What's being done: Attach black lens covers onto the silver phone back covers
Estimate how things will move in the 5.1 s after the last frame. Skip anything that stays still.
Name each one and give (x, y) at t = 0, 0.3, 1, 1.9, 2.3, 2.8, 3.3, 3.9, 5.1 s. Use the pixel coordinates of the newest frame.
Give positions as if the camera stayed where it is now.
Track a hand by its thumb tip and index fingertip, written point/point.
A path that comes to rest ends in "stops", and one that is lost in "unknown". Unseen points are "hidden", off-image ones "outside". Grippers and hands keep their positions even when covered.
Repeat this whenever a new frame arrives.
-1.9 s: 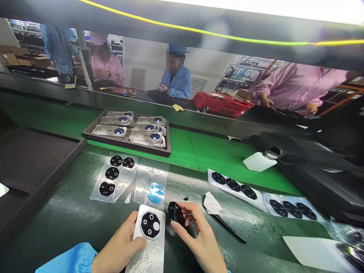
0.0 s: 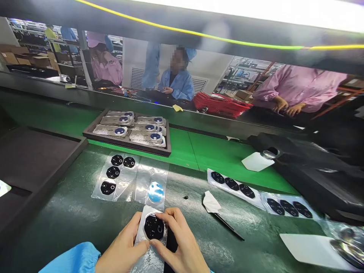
black octagonal lens cover: (154, 227) (154, 227) (154, 227) (154, 228) (154, 229) (152, 231) (153, 232) (153, 234) (151, 229)
left hand: (150, 243)/(155, 224) (149, 244)/(155, 224) (149, 243)/(155, 223) (147, 240)/(151, 211) (149, 229)/(151, 213) (150, 237)/(144, 216) (147, 228)/(146, 219) (146, 226)/(148, 232) (145, 217)/(147, 230)
right hand: (158, 237)/(155, 219) (158, 237)/(155, 218) (157, 237)/(155, 220) (154, 237)/(157, 219) (150, 239)/(158, 222) (151, 236)/(158, 227) (149, 239)/(157, 228) (147, 239)/(157, 228) (165, 216)/(158, 215)

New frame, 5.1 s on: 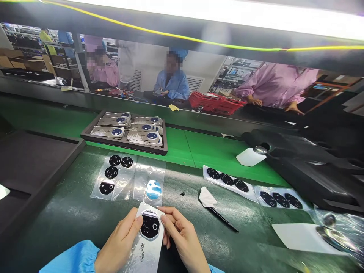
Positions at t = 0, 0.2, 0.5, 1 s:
left hand: (143, 214)/(145, 227) (143, 215)/(146, 228) (153, 231)/(149, 217) (153, 233)/(152, 219)

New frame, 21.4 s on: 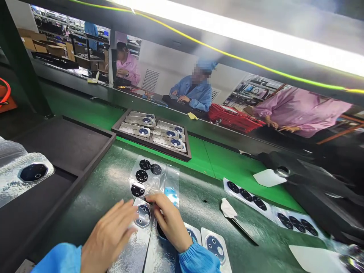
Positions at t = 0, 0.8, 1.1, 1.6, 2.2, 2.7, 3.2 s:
clear plastic sheet with black lens covers: (155, 182) (156, 174) stops
left hand: (134, 226)/(142, 211) (133, 177)/(138, 166) (138, 203)/(139, 207) (136, 224)/(140, 221) (137, 221)/(144, 217) (136, 219)/(146, 211) (135, 217)/(148, 212)
right hand: (157, 206)/(147, 203) (173, 187)/(168, 178) (154, 227)/(143, 217) (154, 222)/(140, 215) (153, 220)/(141, 214) (152, 227)/(143, 226) (154, 226)/(144, 224)

